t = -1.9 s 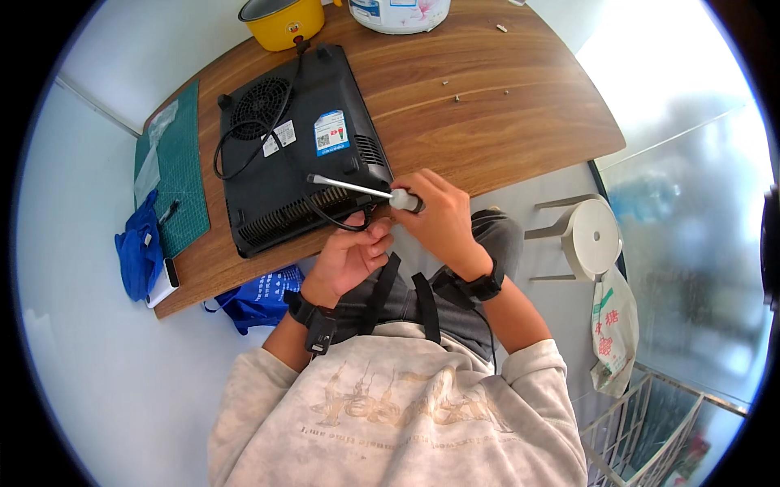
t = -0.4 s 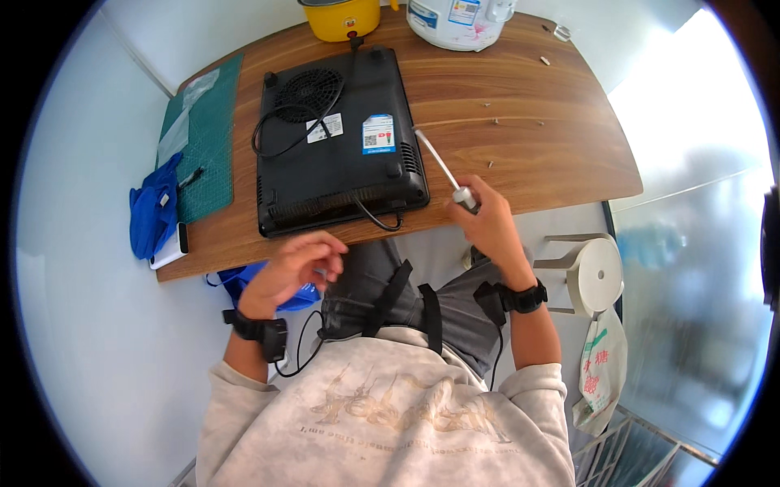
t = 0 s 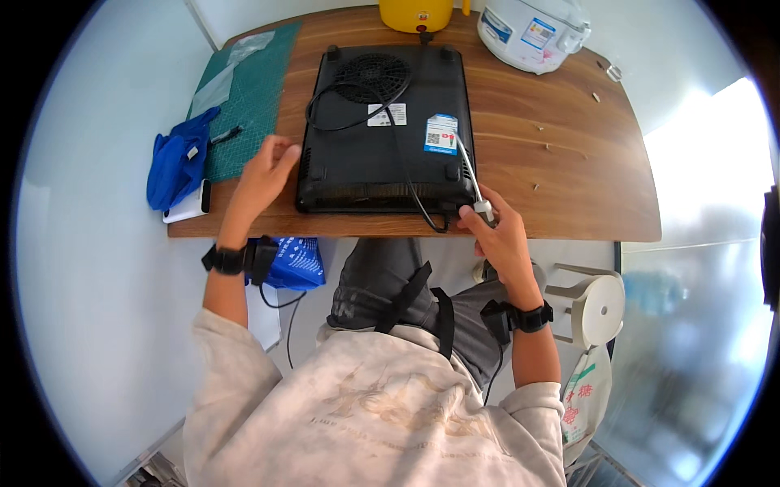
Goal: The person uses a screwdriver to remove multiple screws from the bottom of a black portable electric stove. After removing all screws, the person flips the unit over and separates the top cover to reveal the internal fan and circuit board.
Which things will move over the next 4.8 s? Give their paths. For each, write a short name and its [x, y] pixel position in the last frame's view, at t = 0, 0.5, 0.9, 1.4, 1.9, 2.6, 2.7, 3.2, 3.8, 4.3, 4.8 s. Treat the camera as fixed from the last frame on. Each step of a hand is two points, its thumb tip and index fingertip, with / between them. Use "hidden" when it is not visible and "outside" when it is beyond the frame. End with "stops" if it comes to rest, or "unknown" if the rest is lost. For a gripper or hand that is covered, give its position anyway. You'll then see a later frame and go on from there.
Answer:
black portable electric stove: [386, 130] [395, 133] [392, 139] [390, 128] [385, 125] [391, 119] [392, 117] [395, 117] stops
gray and white screwdriver: [479, 198] [509, 171] [525, 162] [513, 138] [547, 140] [536, 240] [518, 238] [486, 222] [477, 213] [482, 211] [483, 209]
left hand: [293, 149]/[289, 150] [339, 167]/[315, 149] [328, 185]/[317, 167] [308, 143]/[299, 127] [354, 162]/[367, 133] [412, 193]/[453, 162] [412, 191]/[454, 160] [416, 188]/[464, 158] [463, 127]/[457, 120] [456, 131]/[453, 108] [469, 145]/[476, 114]
right hand: [463, 209]/[473, 190] [491, 181]/[496, 172] [504, 172]/[514, 159] [493, 153]/[508, 137] [541, 159]/[555, 144] [551, 255]/[584, 235] [532, 253]/[564, 232] [497, 243]/[521, 223] [483, 224]/[505, 205] [487, 214]/[514, 209] [482, 207]/[514, 208]

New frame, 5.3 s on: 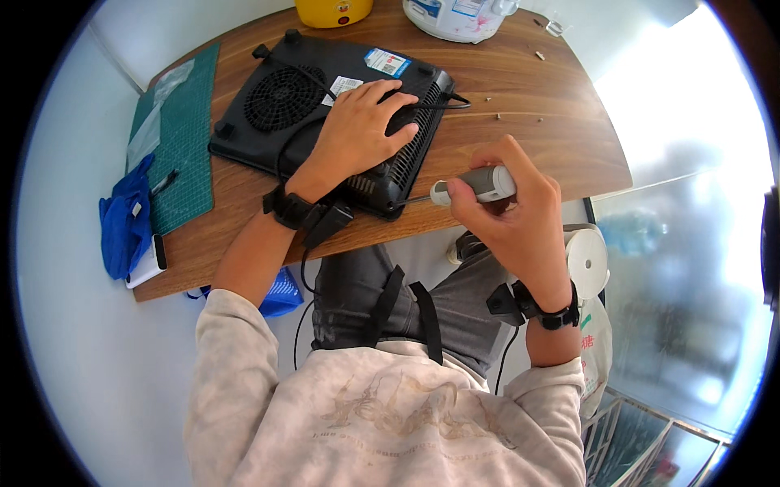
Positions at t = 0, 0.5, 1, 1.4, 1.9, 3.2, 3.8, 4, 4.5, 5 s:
gray and white screwdriver: [445, 192] [435, 194] [446, 179] [451, 184] [454, 196] [473, 252] [471, 258] [480, 255] [475, 245] [456, 227]
left hand: [411, 129]/[410, 98] [410, 126]/[410, 97] [415, 122]/[415, 96] [413, 117]/[414, 98] stops
right hand: [449, 188]/[477, 171] [428, 202]/[460, 174] [433, 185]/[458, 155] [446, 182]/[466, 143] [448, 197]/[469, 158] [485, 271]/[493, 254] [481, 273]/[493, 259] [492, 270]/[500, 256] [486, 260]/[495, 244] [464, 228]/[496, 210]

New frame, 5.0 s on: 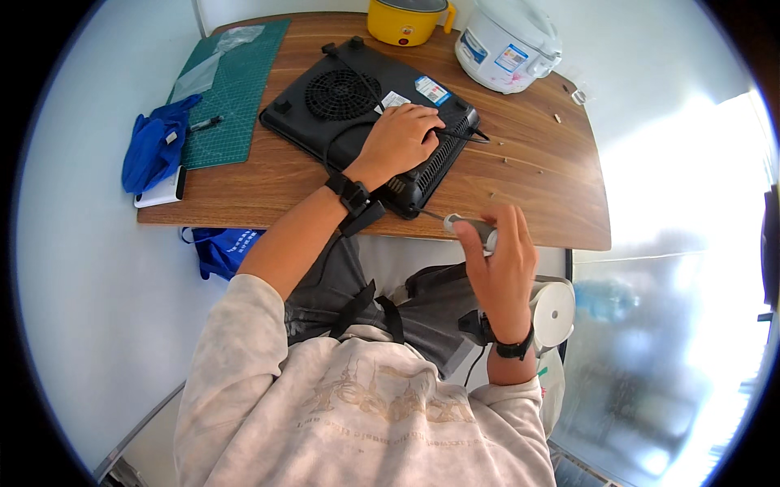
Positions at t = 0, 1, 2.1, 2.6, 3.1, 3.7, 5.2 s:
gray and white screwdriver: [453, 223] [466, 193] [452, 192] [448, 189] [445, 188] [439, 189] [471, 210]
right hand: [459, 225]/[486, 218] [478, 198]/[494, 162] [460, 194]/[482, 160] [466, 182]/[482, 164] [453, 187]/[474, 158] [453, 191]/[463, 170] [473, 209]/[502, 187]

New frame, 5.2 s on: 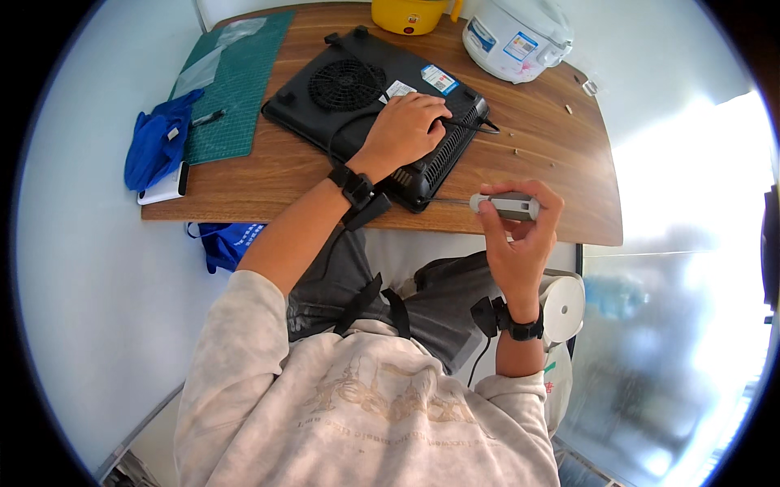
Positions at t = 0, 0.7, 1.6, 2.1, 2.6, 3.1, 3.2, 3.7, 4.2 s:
gray and white screwdriver: [479, 203] [460, 208] [455, 192] [451, 176] [446, 179] [445, 181] stops
right hand: [481, 202]/[512, 179] [458, 213]/[477, 188] [454, 199]/[483, 168] [461, 177]/[482, 151] [449, 185]/[470, 158] [451, 187]/[471, 161] [455, 188]/[471, 162] [469, 185]/[476, 158] [468, 190]/[473, 158]

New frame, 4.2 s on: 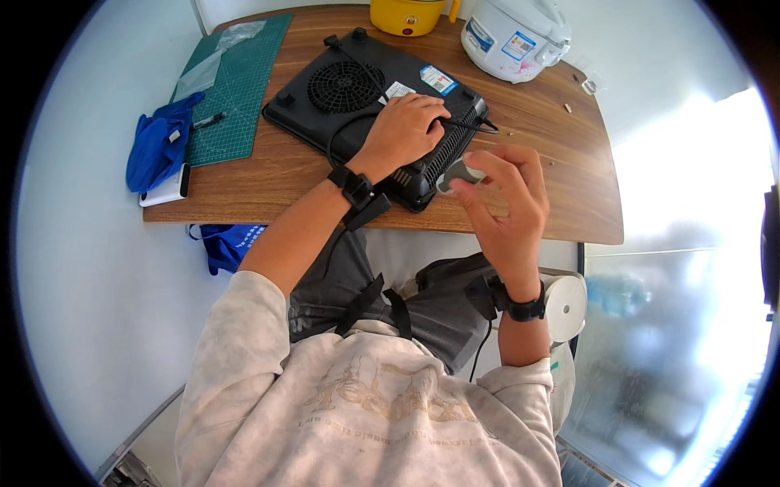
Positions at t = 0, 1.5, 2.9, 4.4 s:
gray and white screwdriver: [446, 184] [460, 186] [474, 237] [454, 250]
left hand: [438, 123]/[442, 116] [438, 124]/[442, 115] [434, 121]/[438, 115] [391, 195]/[403, 202]
right hand: [466, 188]/[470, 156] [465, 185]/[478, 149] [479, 250]/[504, 246] [453, 262]/[456, 247]

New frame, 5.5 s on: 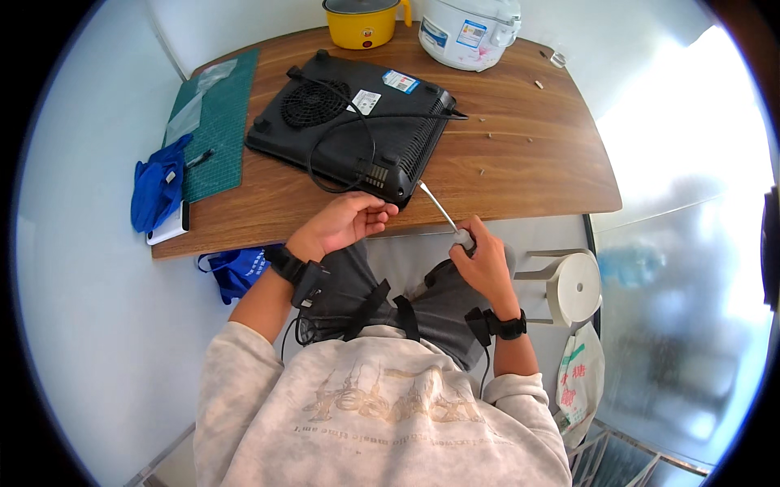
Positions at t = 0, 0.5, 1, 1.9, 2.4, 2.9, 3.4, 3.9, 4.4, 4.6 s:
gray and white screwdriver: [458, 231] [426, 202] [405, 196] [400, 206] [396, 197] stops
right hand: [456, 246]/[461, 232] [416, 208]/[420, 197] [406, 202]/[406, 192] [408, 212]/[404, 197] stops

